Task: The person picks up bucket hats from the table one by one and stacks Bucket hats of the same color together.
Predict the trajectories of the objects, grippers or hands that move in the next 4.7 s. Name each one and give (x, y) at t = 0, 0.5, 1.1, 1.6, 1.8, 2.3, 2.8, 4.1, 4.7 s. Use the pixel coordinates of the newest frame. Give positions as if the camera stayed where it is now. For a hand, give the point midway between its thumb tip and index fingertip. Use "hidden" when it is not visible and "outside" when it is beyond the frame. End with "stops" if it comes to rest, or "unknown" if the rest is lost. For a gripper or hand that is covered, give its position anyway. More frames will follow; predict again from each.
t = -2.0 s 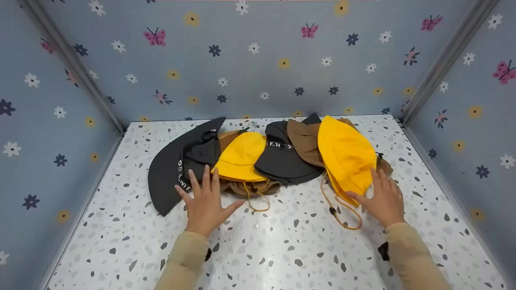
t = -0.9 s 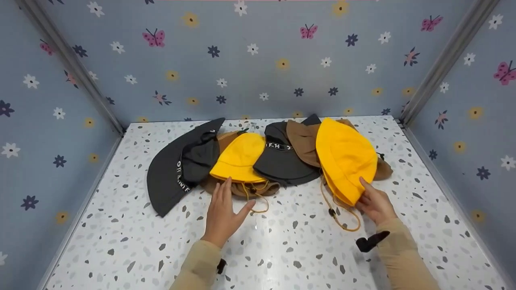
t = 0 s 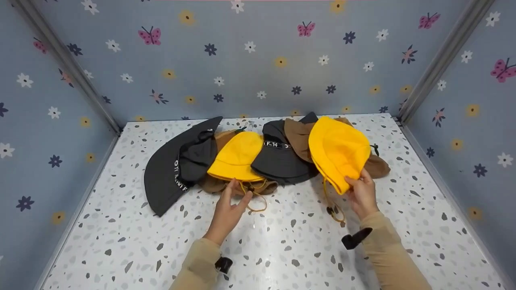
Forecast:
yellow bucket hat with chin cord: (338, 152) (322, 148) (310, 168) (308, 170) (310, 172) (311, 173) (303, 172) (289, 166) (292, 177)
left hand: (237, 181) (239, 180) (248, 179) (270, 164) (274, 162) (280, 165) (270, 165) (262, 173) (241, 176)
right hand: (344, 166) (332, 163) (322, 168) (322, 170) (325, 171) (329, 175) (327, 176) (332, 173) (336, 176)

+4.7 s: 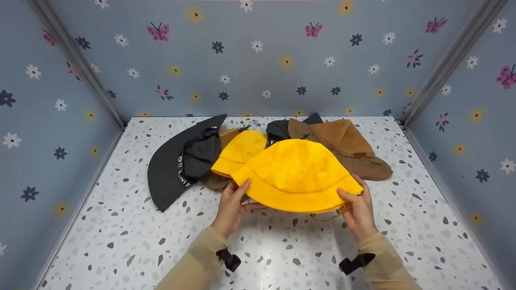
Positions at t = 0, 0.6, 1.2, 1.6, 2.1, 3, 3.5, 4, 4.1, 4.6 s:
yellow bucket hat with chin cord: (296, 176) (283, 192) (257, 207) (240, 215) (231, 221) (232, 223) (242, 225) stops
left hand: (245, 173) (230, 190) (204, 201) (188, 214) (175, 218) (174, 221) (185, 216) (208, 184) (207, 175) (206, 168)
right hand: (339, 177) (320, 188) (295, 199) (281, 213) (274, 222) stops

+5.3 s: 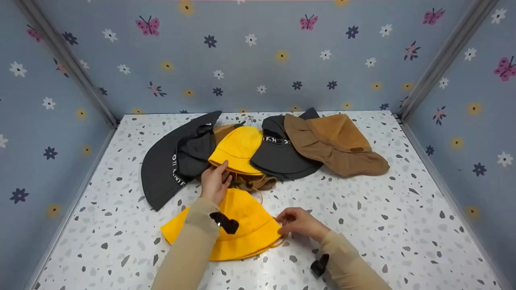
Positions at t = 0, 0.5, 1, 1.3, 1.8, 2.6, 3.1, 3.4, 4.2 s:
yellow bucket hat with green sprout: (237, 151) (237, 149) (234, 149) (232, 150) (220, 155) (217, 174) (229, 181) (232, 175) (227, 166)
left hand: (219, 157) (217, 153) (213, 157) (211, 158) (189, 162) (171, 181) (178, 182) (180, 174) (168, 166)
right hand: (271, 222) (270, 220) (271, 199) (275, 187) (270, 185) (264, 180) (271, 175) (276, 173) (277, 171)

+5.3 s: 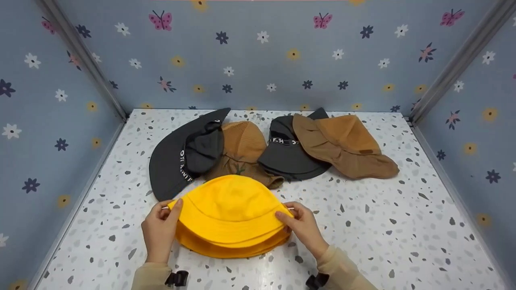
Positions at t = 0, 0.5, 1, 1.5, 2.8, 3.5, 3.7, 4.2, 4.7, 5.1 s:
yellow bucket hat with green sprout: (231, 210) (230, 216) (230, 217) (226, 218) (228, 218) (205, 215) stops
left hand: (173, 197) (174, 206) (174, 208) (171, 209) (198, 196) (239, 171) (245, 167) (255, 157) (257, 153) (254, 149)
right hand: (271, 206) (269, 211) (267, 213) (264, 215) stops

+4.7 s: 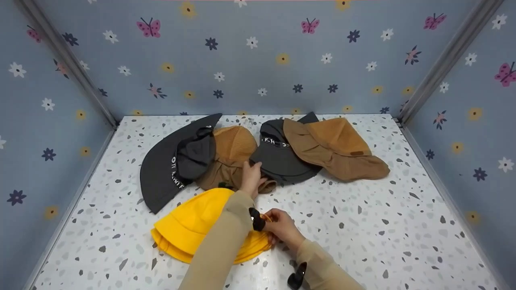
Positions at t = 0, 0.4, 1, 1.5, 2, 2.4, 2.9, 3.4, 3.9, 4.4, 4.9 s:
black bucket hat with lettered band: (280, 154) (280, 152) (277, 152) (270, 152) (263, 155) (256, 160) (253, 159) (247, 159) (237, 160) (234, 162) (232, 162)
left hand: (249, 158) (246, 153) (241, 153) (231, 154) (219, 159) (203, 159) (207, 148) (218, 153) (207, 152) (204, 153) (196, 148)
right hand: (254, 220) (255, 219) (257, 217) (261, 206) (287, 182) (288, 171) (287, 170) (276, 171) (282, 170) (283, 178) (279, 180)

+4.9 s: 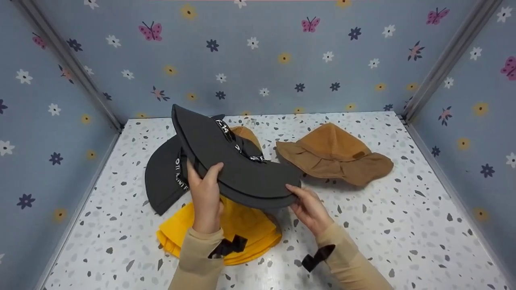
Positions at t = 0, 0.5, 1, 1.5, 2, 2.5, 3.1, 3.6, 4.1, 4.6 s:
black bucket hat with lettered band: (235, 163) (266, 169) (315, 189) (339, 212) (335, 223) stops
left hand: (199, 150) (213, 152) (256, 179) (274, 194) (264, 199) (267, 204) (267, 204) (267, 204) (270, 207) (265, 196)
right hand: (282, 180) (318, 178) (361, 190) (380, 214) (378, 223) (375, 223) stops

